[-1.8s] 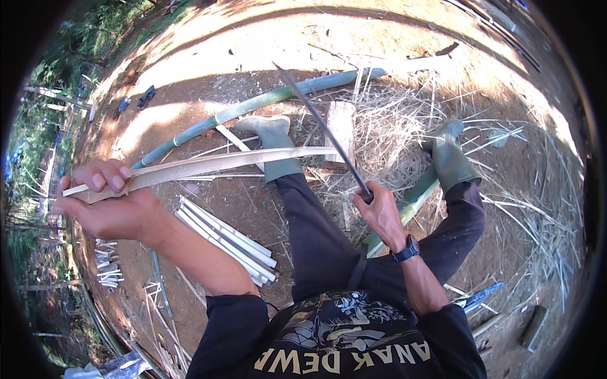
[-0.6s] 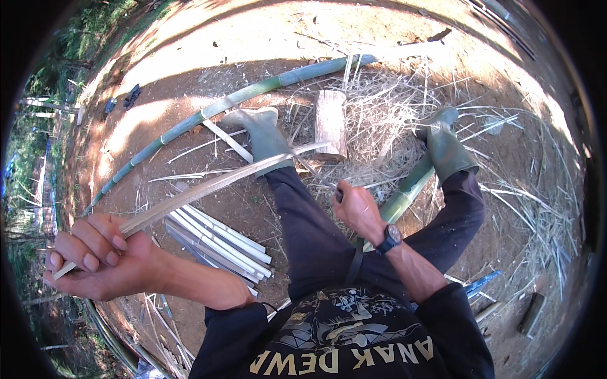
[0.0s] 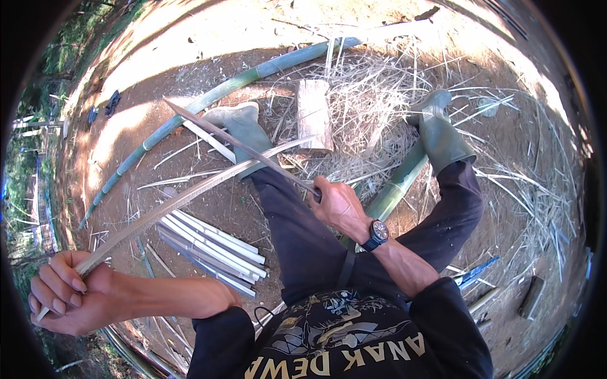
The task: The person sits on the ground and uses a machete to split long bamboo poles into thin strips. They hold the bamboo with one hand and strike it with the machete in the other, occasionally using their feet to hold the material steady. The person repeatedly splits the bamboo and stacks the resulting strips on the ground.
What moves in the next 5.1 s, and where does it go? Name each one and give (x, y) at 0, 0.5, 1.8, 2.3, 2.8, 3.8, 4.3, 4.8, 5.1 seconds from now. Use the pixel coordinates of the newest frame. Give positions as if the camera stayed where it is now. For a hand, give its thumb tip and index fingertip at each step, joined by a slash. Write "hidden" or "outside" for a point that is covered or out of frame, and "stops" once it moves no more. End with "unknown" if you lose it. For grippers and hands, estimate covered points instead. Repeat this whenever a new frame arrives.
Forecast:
machete: (247, 150) (318, 150) (200, 148) (239, 142) (216, 146) (271, 133) (314, 146) (317, 139) (318, 137)
long flat bamboo strip: (178, 202) (185, 185) (144, 176) (150, 176) (151, 174) (170, 158) (164, 152) (158, 146) (154, 142)
left hand: (38, 304)/(53, 308) (26, 275)/(40, 287) unknown
right hand: (319, 193)/(325, 192) (349, 180)/(352, 179) (278, 206)/(287, 200) (294, 199)/(304, 197) (293, 197)/(301, 193) (319, 186)/(322, 182) (332, 176)/(336, 176) (339, 173)/(341, 172) (334, 169)/(336, 168)

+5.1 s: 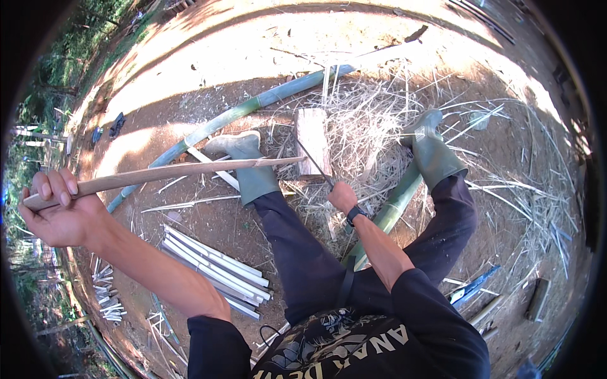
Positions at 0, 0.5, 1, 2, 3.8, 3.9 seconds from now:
machete: (315, 165) (319, 171) (317, 137) (299, 144) (279, 152) (270, 153)
long flat bamboo strip: (168, 171) (170, 187) outside (320, 223) (153, 208) (152, 211)
left hand: (28, 206)/(36, 189) (28, 233)/(40, 223) outside (202, 126)/(214, 125) unknown
right hand: (331, 195)/(333, 194) (338, 206)/(341, 205) (328, 186)/(321, 200) (300, 201)/(296, 191) (325, 239)/(333, 230) (320, 239)/(328, 229)

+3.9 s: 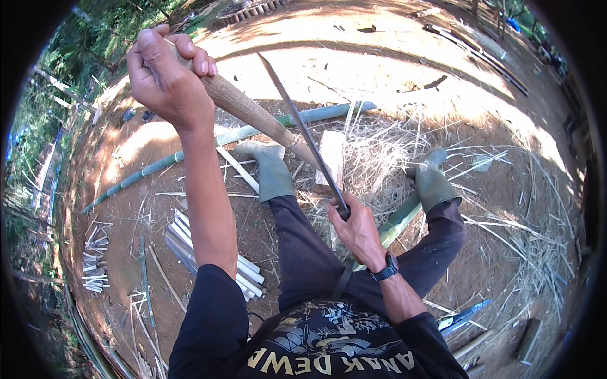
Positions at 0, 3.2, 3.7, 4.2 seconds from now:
machete: (306, 135) (336, 186) (305, 161) (338, 178)
long flat bamboo strip: (247, 110) hidden hidden (237, 127)
right hand: (330, 208)/(337, 206) (355, 216)/(359, 217) (340, 204)/(343, 204) (351, 212)/(355, 215)

